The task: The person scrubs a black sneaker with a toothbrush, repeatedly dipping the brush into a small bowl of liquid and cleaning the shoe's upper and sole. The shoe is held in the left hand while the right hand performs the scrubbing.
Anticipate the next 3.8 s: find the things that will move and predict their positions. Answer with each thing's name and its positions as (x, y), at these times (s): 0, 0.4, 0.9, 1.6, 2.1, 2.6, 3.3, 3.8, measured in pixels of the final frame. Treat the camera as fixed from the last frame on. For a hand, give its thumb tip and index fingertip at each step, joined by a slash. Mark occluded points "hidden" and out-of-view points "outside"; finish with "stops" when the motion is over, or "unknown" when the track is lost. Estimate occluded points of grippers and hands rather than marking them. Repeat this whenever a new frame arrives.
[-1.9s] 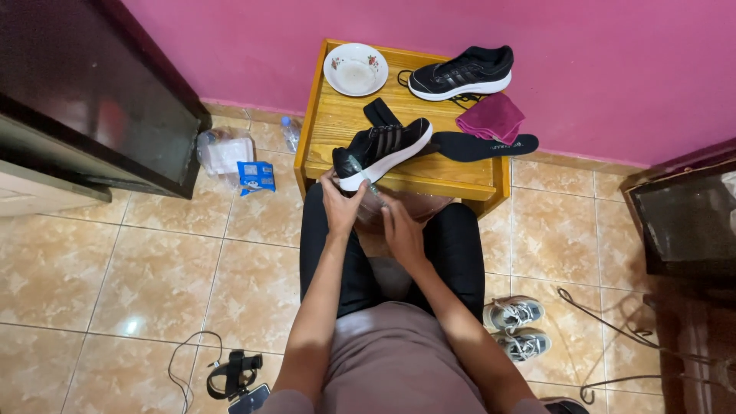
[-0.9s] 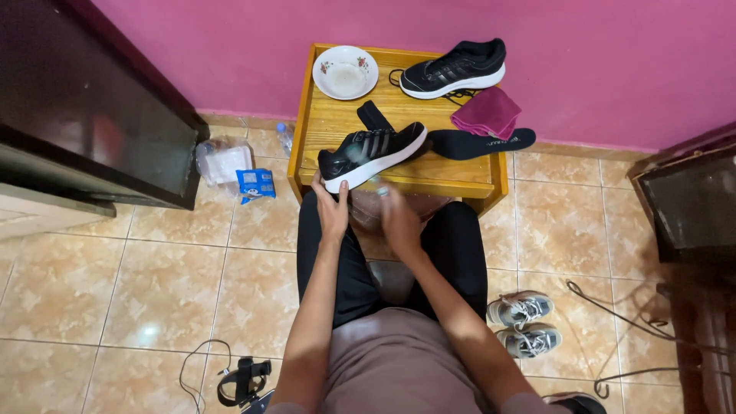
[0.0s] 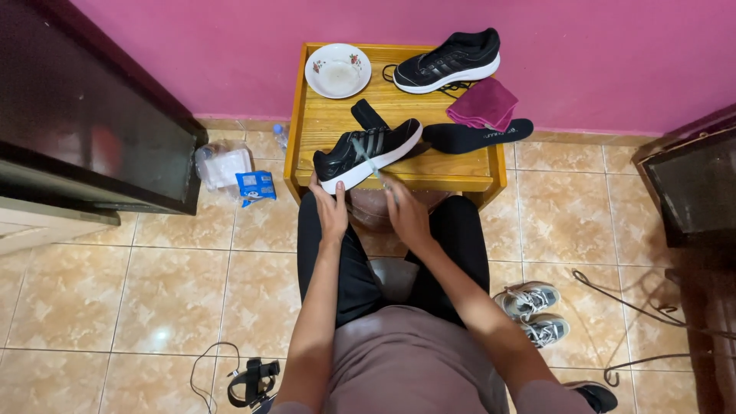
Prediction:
toothbrush: (375, 168) (383, 169) (363, 188) (348, 183) (359, 185) (337, 183) (337, 186) (344, 173)
right hand: (386, 190)/(379, 179) (393, 191)/(386, 176) (378, 211)/(373, 196) (362, 208)/(360, 198) (363, 198)/(365, 185) (360, 202)/(349, 189) (358, 197)/(353, 195) (360, 186)/(348, 178)

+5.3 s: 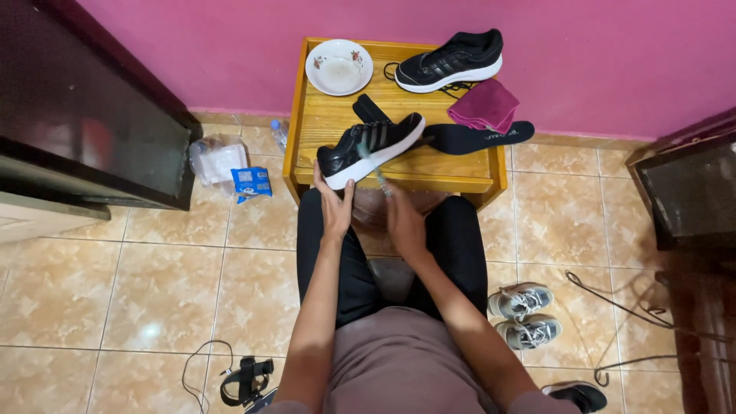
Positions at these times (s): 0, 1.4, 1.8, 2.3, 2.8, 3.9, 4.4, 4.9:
toothbrush: (376, 171) (368, 181) (357, 184) (379, 168) (342, 183) (351, 200) (356, 189) (380, 174)
left hand: (351, 179)/(314, 160) (343, 181)/(309, 162) (345, 185)/(311, 163) (351, 187)/(314, 163) (357, 191)/(322, 163) (371, 190)/(329, 170) (371, 190)/(329, 170) (364, 186)/(324, 169)
right hand: (387, 198)/(385, 184) (381, 208)/(375, 193) (370, 208)/(366, 195) (386, 189)/(384, 178) (357, 206)/(352, 191) (369, 224)/(361, 211) (378, 215)/(367, 199) (391, 197)/(388, 182)

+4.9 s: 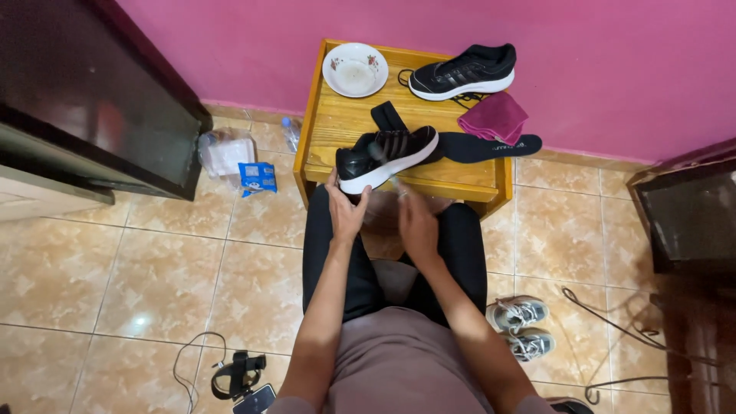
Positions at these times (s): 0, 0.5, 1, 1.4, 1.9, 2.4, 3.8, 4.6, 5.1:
toothbrush: (390, 175) (384, 167) (379, 184) (421, 175) (427, 182) (438, 169) (439, 163) (412, 172) (385, 176)
left hand: (372, 186)/(334, 167) (356, 183)/(326, 166) (347, 180)/(321, 167) (352, 184)/(323, 165) (349, 191)/(325, 161) (350, 194)/(326, 161) (349, 175)/(324, 151) stops
right hand: (399, 198)/(397, 184) (387, 192)/(389, 178) (387, 208)/(390, 199) (424, 198)/(424, 186) (433, 205)/(430, 196) (441, 179)/(438, 171) (439, 186)/(440, 175) (411, 194)/(414, 182) (391, 199)/(387, 186)

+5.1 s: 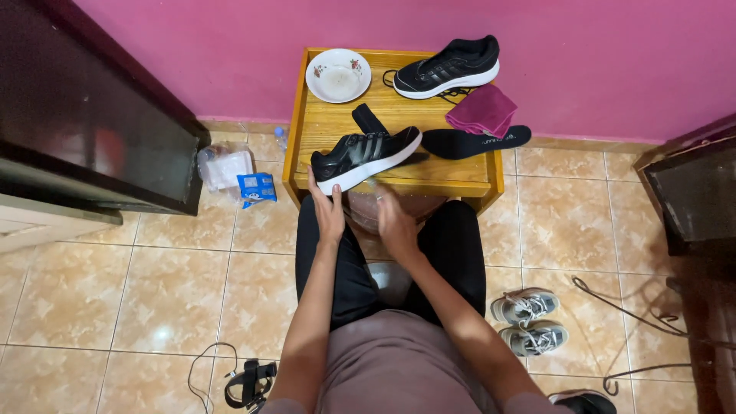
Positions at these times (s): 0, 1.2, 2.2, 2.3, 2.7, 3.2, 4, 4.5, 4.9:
black sneaker with white sole: (365, 158) (362, 159) (375, 145) (376, 146) (376, 144) (366, 153) (360, 167) stops
toothbrush: (371, 181) (358, 187) (375, 173) (376, 176) (383, 147) (371, 172) (410, 168) (382, 183) (416, 169)
left hand: (334, 181)/(307, 164) (339, 182)/(305, 163) (385, 178)/(343, 149) (388, 176)/(346, 149) (388, 171)/(347, 147) (361, 179)/(325, 163) (328, 188)/(305, 174) stops
right hand: (378, 203)/(374, 190) (371, 204)/(368, 190) (389, 193)/(386, 181) (392, 201)/(382, 183) (407, 173)/(398, 161) (384, 200)/(383, 189) (415, 194)/(416, 179) (398, 209)/(393, 194) (427, 193)/(429, 179)

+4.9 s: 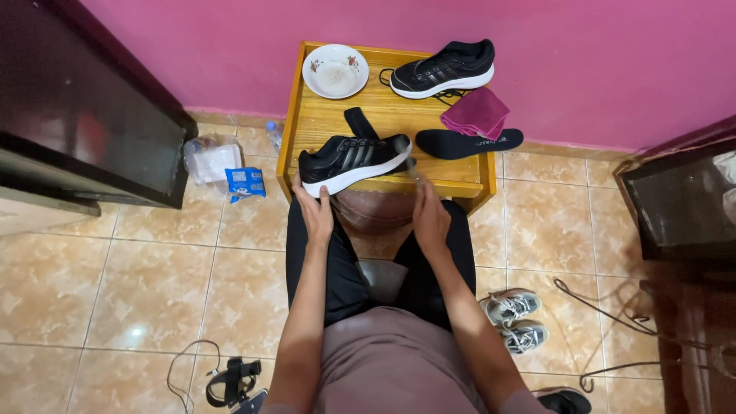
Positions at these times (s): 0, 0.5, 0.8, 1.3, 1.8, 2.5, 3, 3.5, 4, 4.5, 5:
black sneaker with white sole: (353, 162) (351, 161) (350, 159) (349, 158) (357, 157) (368, 146) (373, 148) (375, 147) (364, 158) (357, 164) (366, 154)
toothbrush: (411, 168) (375, 178) (365, 177) (370, 154) (345, 178) (359, 176) (372, 146) (370, 181) (395, 161) (389, 175) (435, 179)
left hand: (321, 182)/(297, 169) (319, 182)/(297, 169) (320, 180)/(297, 170) (325, 179)/(300, 171) (342, 186)/(311, 177) (371, 175)/(336, 159) (380, 175)/(340, 161) (379, 177)/(338, 160) (356, 184)/(313, 164) (326, 186)/(295, 160) (330, 160)/(320, 122)
right hand: (421, 193)/(423, 179) (385, 207)/(381, 191) (370, 200)/(372, 187) (380, 179)/(377, 166) (358, 204)/(355, 190) (381, 203)/(371, 188) (389, 174)/(382, 161) (385, 208)/(378, 195) (401, 191)/(401, 178) (395, 204)/(394, 192) (437, 206)/(437, 195)

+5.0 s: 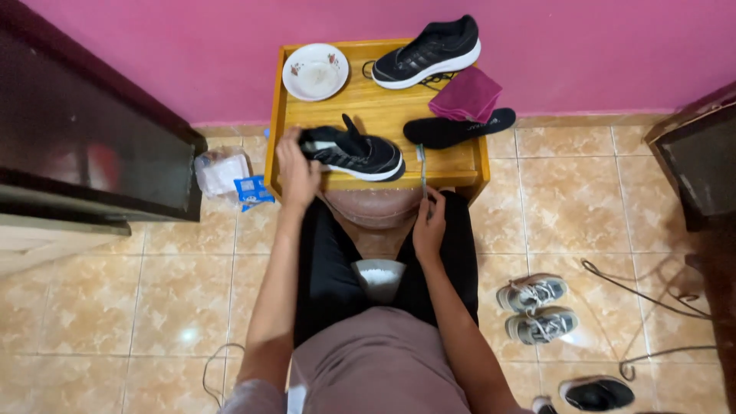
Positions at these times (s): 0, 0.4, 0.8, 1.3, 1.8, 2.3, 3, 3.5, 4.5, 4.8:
black sneaker with white sole: (351, 153) (349, 152) (385, 162) (368, 160) (354, 158) (352, 157) (335, 152) stops
toothbrush: (423, 171) (422, 170) (466, 183) (423, 175) (392, 178) (392, 180) (349, 190) (331, 193) (349, 199) (360, 190)
left hand: (316, 164)/(299, 128) (370, 138)/(355, 130) (390, 163)/(377, 147) (379, 166)/(354, 136) (350, 182)/(322, 154) (367, 200)/(330, 172) (323, 187)/(296, 171) (325, 192)/(295, 169) (325, 193)/(297, 167) (325, 191)/(302, 175)
right hand: (428, 199)/(428, 187) (426, 194)/(430, 181) (437, 193)/(426, 200) (400, 195)/(401, 206) (397, 206)/(390, 224) (399, 207)/(391, 226) (362, 207)/(358, 195) (349, 211)/(343, 198) (368, 220)/(366, 210) (375, 211)/(373, 200)

